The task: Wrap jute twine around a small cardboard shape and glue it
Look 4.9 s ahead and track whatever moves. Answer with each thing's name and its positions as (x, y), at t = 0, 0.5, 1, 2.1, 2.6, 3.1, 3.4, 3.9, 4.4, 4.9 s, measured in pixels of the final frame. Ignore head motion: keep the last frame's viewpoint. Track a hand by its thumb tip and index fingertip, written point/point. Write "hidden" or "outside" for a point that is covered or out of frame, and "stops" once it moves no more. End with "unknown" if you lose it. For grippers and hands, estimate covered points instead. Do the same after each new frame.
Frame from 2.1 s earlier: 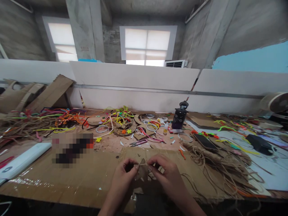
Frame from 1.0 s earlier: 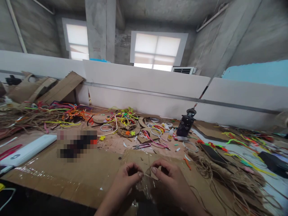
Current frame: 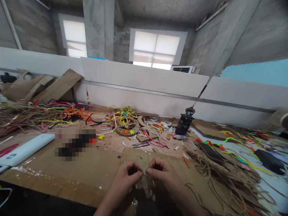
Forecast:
small cardboard star: (146, 181) (146, 180) (147, 181) (147, 182) (145, 181) (144, 179) (144, 177) (143, 175) stops
short piece of jute twine: (145, 173) (146, 173) (147, 172) (147, 171) (145, 170) (145, 169) (145, 169) (142, 168) stops
left hand: (144, 173)/(142, 174) (143, 173)/(141, 173) (144, 174)/(142, 175) (148, 175)/(146, 177) (145, 174)/(144, 176) (146, 170)/(145, 174) (144, 170)/(144, 174) (142, 168)/(143, 171) stops
right hand: (145, 169)/(150, 172) (150, 175)/(153, 177) (153, 170)/(152, 173) (152, 171)/(150, 173) (150, 171)/(147, 173) (150, 169)/(145, 172) (150, 168)/(146, 169) (149, 169)/(145, 172) (148, 168)/(144, 170) (148, 170)/(143, 171)

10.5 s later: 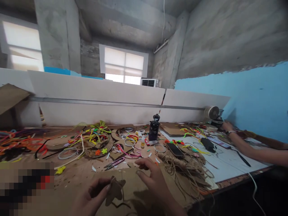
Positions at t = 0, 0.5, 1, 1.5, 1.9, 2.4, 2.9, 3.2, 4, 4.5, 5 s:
small cardboard star: (116, 190) (115, 161) (113, 156) (109, 157) (110, 159) (111, 160) stops
short piece of jute twine: (122, 200) (120, 166) hidden hidden hidden hidden hidden hidden hidden hidden hidden
white glue bottle with yellow label: (144, 138) (146, 141) (136, 133) (118, 136) (118, 137) (115, 141) (115, 143) (115, 143) (115, 144) (115, 139) (114, 142)
left hand: (114, 181)/(112, 182) (117, 155)/(116, 160) (113, 152)/(113, 154) (107, 155)/(109, 157) (107, 156)/(109, 158) (108, 158)/(111, 159) (108, 159)/(111, 161) stops
right hand: (140, 173)/(135, 165) (144, 141)/(144, 140) (133, 137)/(134, 136) (119, 138)/(120, 135) (119, 137)/(120, 136) (115, 143)/(117, 141) (115, 146)/(117, 144) (115, 146)/(117, 144) (115, 147)/(116, 146) (116, 141)/(117, 140) (114, 146)/(115, 142)

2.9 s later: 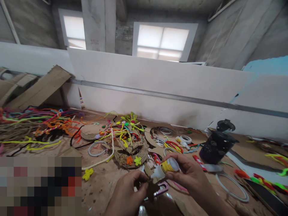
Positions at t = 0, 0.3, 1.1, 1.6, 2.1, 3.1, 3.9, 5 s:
right hand: (164, 173)/(163, 164) (163, 174)/(164, 166) (163, 176)/(164, 169) (169, 168)/(165, 159) (164, 176)/(161, 162) (161, 179)/(163, 173) (168, 170)/(165, 159) (159, 181)/(159, 172)

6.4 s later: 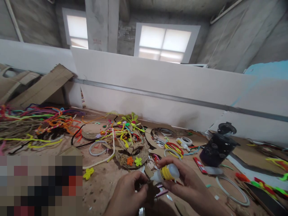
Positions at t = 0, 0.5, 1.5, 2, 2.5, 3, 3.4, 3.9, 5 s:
white glue bottle with yellow label: (166, 173) (166, 178) (166, 175) (166, 175) (165, 178) (165, 175) (164, 176) (164, 180) (165, 181)
right hand: (162, 181)/(159, 169) (159, 185)/(159, 175) (163, 183)/(159, 171) (161, 183)/(160, 172) (160, 184)/(160, 176) (160, 181)/(159, 174) (162, 183)/(158, 172) (159, 185)/(159, 178) (160, 183)/(160, 179)

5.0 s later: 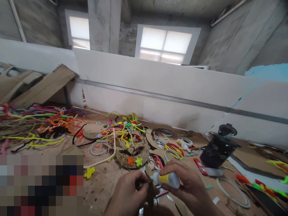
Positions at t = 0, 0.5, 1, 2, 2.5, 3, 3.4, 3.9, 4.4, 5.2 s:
small cardboard star: (152, 191) (152, 191) (152, 191) (150, 184) (151, 185) (151, 187) (152, 188) (155, 189) (157, 194) (156, 194)
short piece of jute twine: (157, 200) (157, 200) (157, 200) (158, 195) (159, 196) (159, 197) (157, 189) (154, 180) (155, 184) (155, 183)
white glue bottle with yellow label: (166, 180) (167, 176) (166, 180) (218, 137) (206, 158) (199, 162) (197, 165) stops
left hand: (144, 185)/(150, 187) (145, 185)/(150, 186) (145, 185)/(151, 187) (150, 177)/(148, 177) unknown
right hand: (161, 183)/(161, 178) (164, 182)/(163, 175) (163, 186)/(161, 180) (218, 139)/(209, 135) (193, 161)/(193, 153) (189, 167)/(190, 158) (205, 160)/(208, 160) (157, 181)/(157, 175) (158, 182)/(158, 178) (156, 182)/(157, 182)

